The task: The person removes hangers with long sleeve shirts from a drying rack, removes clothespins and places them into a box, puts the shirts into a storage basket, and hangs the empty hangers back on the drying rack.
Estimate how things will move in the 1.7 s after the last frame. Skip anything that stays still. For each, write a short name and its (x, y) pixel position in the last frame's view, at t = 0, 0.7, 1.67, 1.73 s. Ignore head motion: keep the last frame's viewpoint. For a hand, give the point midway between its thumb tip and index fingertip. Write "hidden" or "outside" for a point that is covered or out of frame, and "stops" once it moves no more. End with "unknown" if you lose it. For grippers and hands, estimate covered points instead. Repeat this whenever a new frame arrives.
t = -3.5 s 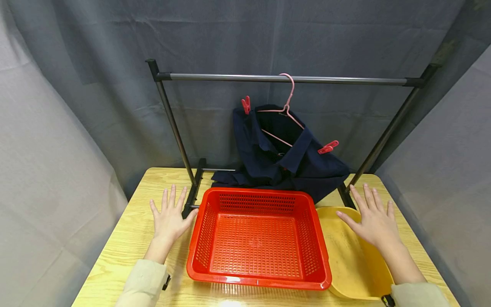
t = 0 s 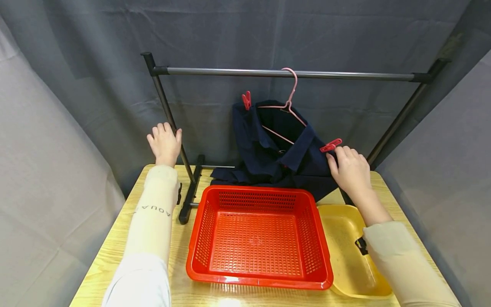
red clothespin: (246, 100) (248, 100) (253, 92) hidden

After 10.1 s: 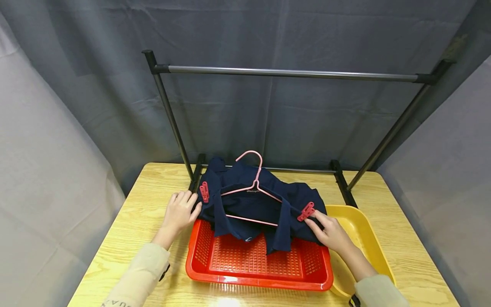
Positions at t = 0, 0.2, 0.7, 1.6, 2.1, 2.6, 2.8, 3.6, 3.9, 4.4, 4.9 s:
red clothespin: (306, 211) (306, 212) (305, 212) (304, 211) (304, 212) (304, 213) (304, 213) (314, 206) (328, 199) (345, 206) (342, 218)
right hand: (311, 218) (311, 219) (313, 219) (311, 204) (310, 207) (311, 209) (310, 210) (321, 205) (334, 200) (346, 207) (342, 214)

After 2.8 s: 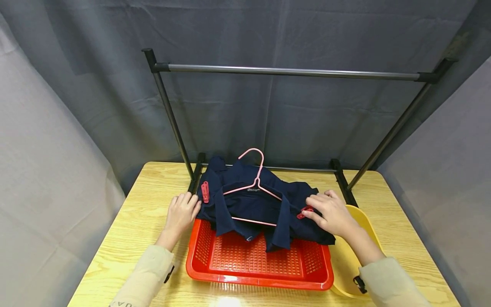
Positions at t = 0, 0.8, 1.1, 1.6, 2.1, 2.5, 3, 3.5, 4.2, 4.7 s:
red clothespin: (305, 212) (315, 206) (329, 199) (346, 205) (343, 217) (338, 222) (336, 224) (336, 225) (338, 231) (338, 231)
right hand: (311, 209) (322, 204) (335, 199) (346, 206) (342, 214) (340, 220) (340, 224) (339, 227) (341, 221) (338, 199)

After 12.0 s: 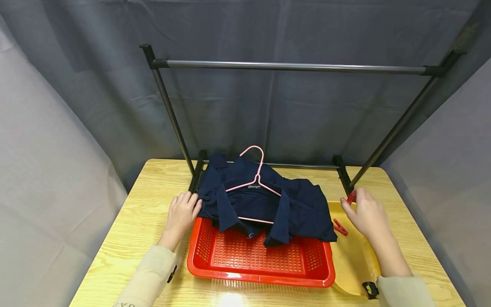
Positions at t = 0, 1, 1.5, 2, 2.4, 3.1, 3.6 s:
red clothespin: (351, 197) (342, 233) (339, 237) (339, 239) (340, 243) stops
right hand: (352, 199) (346, 232) (341, 236) (340, 236) (340, 235) (327, 193) (300, 200)

